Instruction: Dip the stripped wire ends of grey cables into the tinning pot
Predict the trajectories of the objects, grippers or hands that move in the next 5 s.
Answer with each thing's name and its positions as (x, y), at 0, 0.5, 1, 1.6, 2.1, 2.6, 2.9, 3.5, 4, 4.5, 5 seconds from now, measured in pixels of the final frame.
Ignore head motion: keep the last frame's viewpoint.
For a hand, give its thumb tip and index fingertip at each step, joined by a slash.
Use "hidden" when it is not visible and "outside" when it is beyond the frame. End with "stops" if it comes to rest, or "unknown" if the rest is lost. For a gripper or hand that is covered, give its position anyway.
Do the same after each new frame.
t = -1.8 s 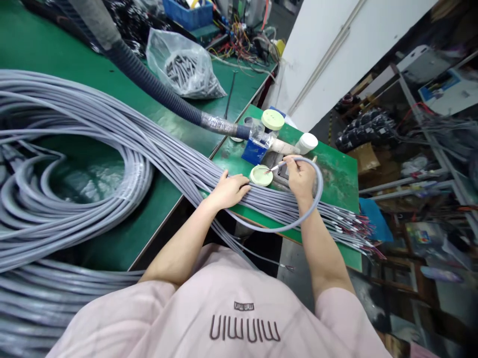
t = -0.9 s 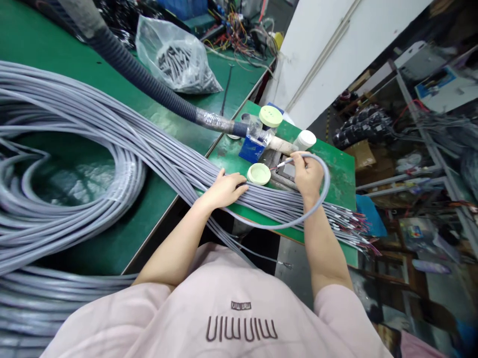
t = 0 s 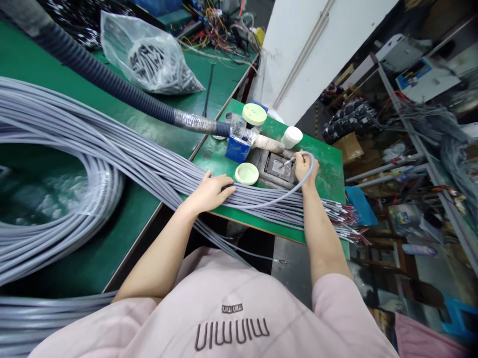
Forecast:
grey cable with stripped wire ends: (267, 204) (287, 252) (277, 292) (268, 291) (269, 284) (265, 259) (264, 249) (268, 229) (268, 229) (272, 262) (275, 269)
left hand: (235, 188)/(237, 188) (256, 199)/(257, 188) (278, 230)/(281, 228) (278, 227)/(269, 240) (269, 215)/(264, 216) (273, 218)/(267, 219) (267, 209)/(264, 209) (237, 187)/(237, 186) stops
right hand: (298, 153)/(293, 157) (309, 201)/(297, 191) (287, 247)/(282, 237) (264, 241)/(259, 254) (267, 237)/(264, 250) (270, 221)/(266, 220) (283, 204)/(279, 212) (288, 170)/(292, 176) (286, 170)/(291, 177) (286, 202)/(276, 211) (282, 214)/(273, 225)

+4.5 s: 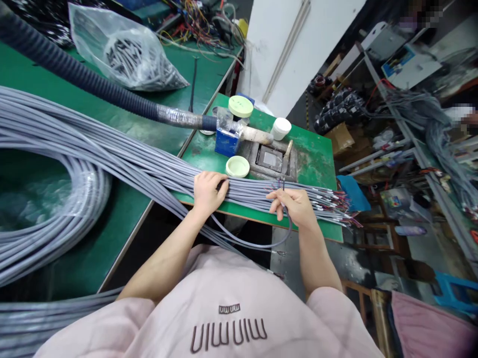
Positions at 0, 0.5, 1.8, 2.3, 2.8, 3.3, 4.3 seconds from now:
grey cable with stripped wire ends: (263, 246) (266, 253) (256, 262) hidden hidden hidden hidden
grey cable with stripped wire ends: hidden hidden (273, 220) (273, 259) (266, 265) (269, 265) (266, 257)
left hand: (228, 180)/(228, 180) (228, 181)/(228, 180) (272, 220)/(268, 220) (277, 234)/(279, 226) (277, 221)/(268, 224) (272, 211)/(270, 209) (274, 222)/(273, 224)
right hand: (275, 189)/(267, 199) (272, 201)/(265, 213) (276, 235)/(267, 233) (298, 231)/(288, 228) (267, 235)/(262, 242) (270, 228)/(261, 232) (275, 219)/(265, 223)

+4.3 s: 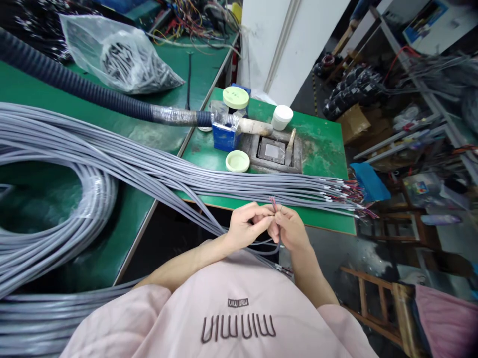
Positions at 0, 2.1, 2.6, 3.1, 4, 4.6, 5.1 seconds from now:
grey cable with stripped wire ends: (265, 253) (275, 207) (278, 218) (273, 220) (257, 224) (255, 223) (269, 222)
right hand: (274, 213)/(265, 218) (242, 155)/(243, 160) (281, 146)/(283, 152) (280, 148)/(281, 151) (252, 150)/(255, 158) (240, 156)/(243, 162) (281, 147)/(282, 151)

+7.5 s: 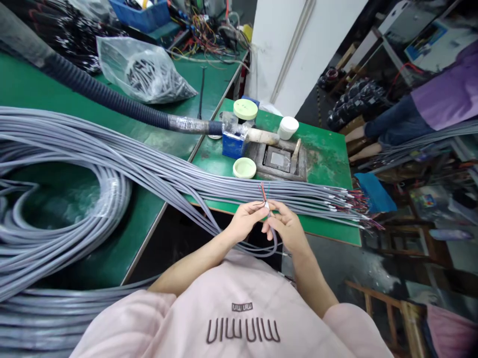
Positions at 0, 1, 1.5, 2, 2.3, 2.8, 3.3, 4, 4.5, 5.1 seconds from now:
grey cable with stripped wire ends: (261, 255) (262, 260) (264, 256) (275, 237) (270, 222) (271, 226) (270, 232) (263, 235) (258, 226) (262, 236)
left hand: (269, 208)/(274, 209) (260, 216)/(265, 220) (254, 204)/(257, 209) (226, 179)/(227, 174) (225, 178)/(228, 178) (225, 176)/(227, 176) (235, 176)/(235, 176) (222, 173)/(223, 171) (222, 174)/(223, 175) (235, 171)/(234, 169)
right hand: (267, 217)/(264, 203) (267, 204)/(265, 209) (260, 225)/(248, 221) (287, 163)/(279, 159) (272, 154)/(267, 155) (270, 159)/(266, 159) unknown

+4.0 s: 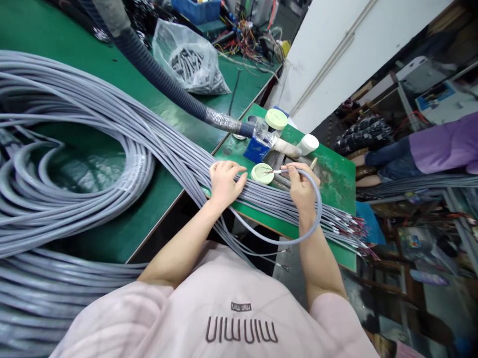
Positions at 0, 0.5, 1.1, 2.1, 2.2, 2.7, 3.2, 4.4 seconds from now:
grey cable with stripped wire ends: (279, 243) (272, 232) (276, 243) (275, 241) (275, 240) (271, 233) (270, 230) (275, 213)
left hand: (246, 173)/(246, 172) (244, 175)/(244, 175) (258, 174)/(257, 173) (249, 171)/(251, 173) (241, 168)/(243, 170) stops
right hand: (292, 167)/(285, 168) (282, 159)/(278, 163) (288, 159)/(282, 162) (288, 158)/(282, 161) (288, 158)/(282, 161) (282, 158)/(278, 162) (278, 159)/(274, 162) (312, 159)/(308, 162)

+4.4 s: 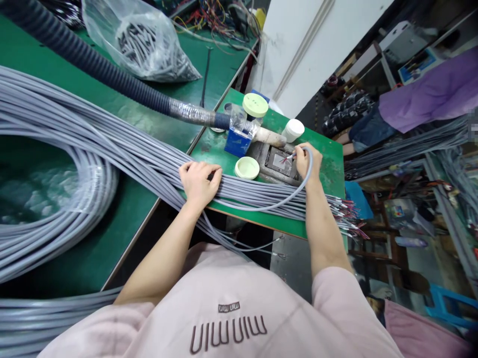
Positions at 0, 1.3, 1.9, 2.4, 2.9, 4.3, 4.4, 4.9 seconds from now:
grey cable with stripped wire ends: (264, 208) (282, 278) (279, 276) (279, 273) (270, 254) (266, 228) stops
left hand: (220, 169)/(222, 170) (287, 231)/(287, 234) (281, 230)/(278, 227) (281, 220)/(271, 219) (281, 218)/(271, 219) (235, 180)/(235, 181) stops
right hand: (297, 147)/(293, 151) (287, 241)/(276, 242) (280, 242)/(274, 253) (276, 242)/(274, 243) (277, 217)/(276, 222) (285, 163)/(287, 167) (284, 163)/(286, 167) (288, 162)/(291, 168)

